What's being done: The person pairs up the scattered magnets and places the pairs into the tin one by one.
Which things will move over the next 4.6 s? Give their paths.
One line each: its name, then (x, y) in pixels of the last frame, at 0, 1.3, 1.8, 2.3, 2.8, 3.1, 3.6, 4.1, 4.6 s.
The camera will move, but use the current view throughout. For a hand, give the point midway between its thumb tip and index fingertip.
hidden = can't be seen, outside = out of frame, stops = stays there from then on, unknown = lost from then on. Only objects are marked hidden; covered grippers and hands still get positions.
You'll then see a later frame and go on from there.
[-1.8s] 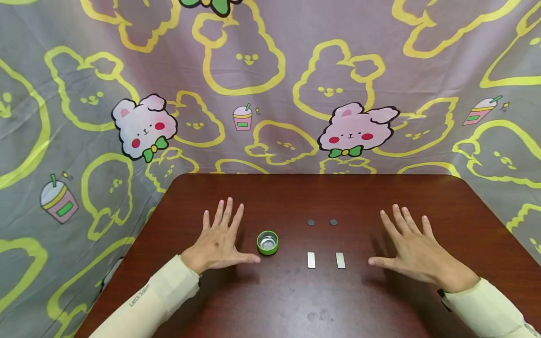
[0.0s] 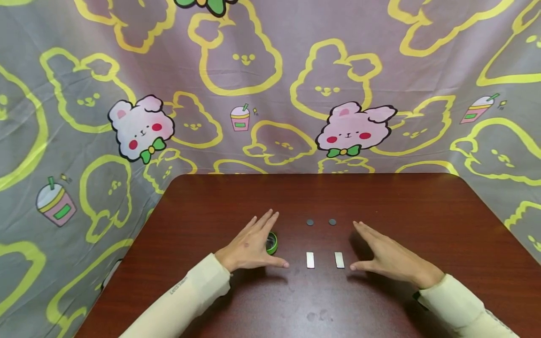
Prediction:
silver rectangular magnet: (339, 260) (339, 260) (338, 258) (331, 258) (323, 256) stops
left hand: (283, 238) (309, 253) (312, 259) (315, 258) (316, 256) (315, 251) (296, 241) (277, 232) (261, 232)
right hand: (353, 245) (339, 254) (335, 257) (329, 258) (325, 257) (323, 257) (321, 259) (324, 264) (323, 264)

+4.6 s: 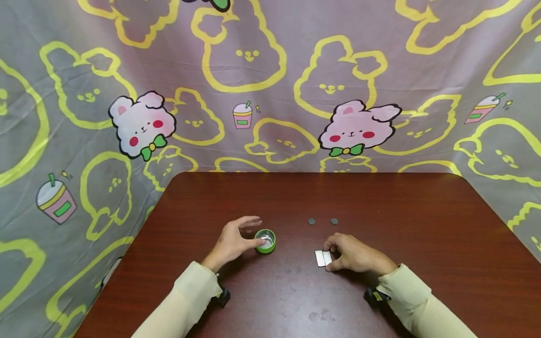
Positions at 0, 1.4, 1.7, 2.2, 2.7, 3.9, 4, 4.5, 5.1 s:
silver rectangular magnet: (320, 258) (298, 236) (288, 235) (279, 235) (272, 235) (267, 239) stops
silver rectangular magnet: (327, 257) (305, 236) (295, 235) (286, 235) (278, 235) (272, 237) stops
left hand: (263, 231) (266, 243) stops
right hand: (325, 264) (303, 238) (294, 236) (285, 235) (277, 236) (275, 242) stops

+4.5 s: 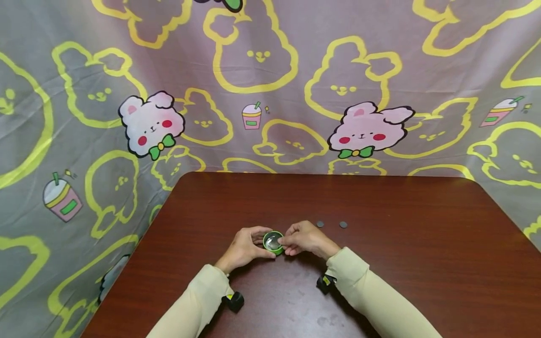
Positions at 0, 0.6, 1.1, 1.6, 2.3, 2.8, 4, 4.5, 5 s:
dark round magnet: (344, 224) (344, 224) (344, 224) (344, 224) (344, 224) (344, 224) (338, 227) (332, 229) (332, 229)
left hand: (275, 245) (274, 245) (282, 231) (301, 225) (319, 225) (324, 225) (324, 225) (326, 227) (320, 222)
right hand: (281, 243) (282, 242) (296, 238) (317, 235) (337, 227) (344, 224) (339, 227) (335, 228) (335, 228)

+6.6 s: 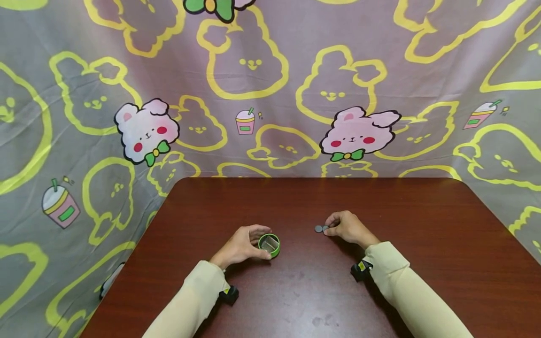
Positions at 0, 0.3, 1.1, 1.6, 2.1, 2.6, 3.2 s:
dark round magnet: (319, 229) (320, 228) (323, 228) (316, 227) (304, 227) (291, 232) (277, 236)
right hand: (325, 232) (324, 228) (325, 226) (320, 226) (308, 225) (295, 229) (281, 235)

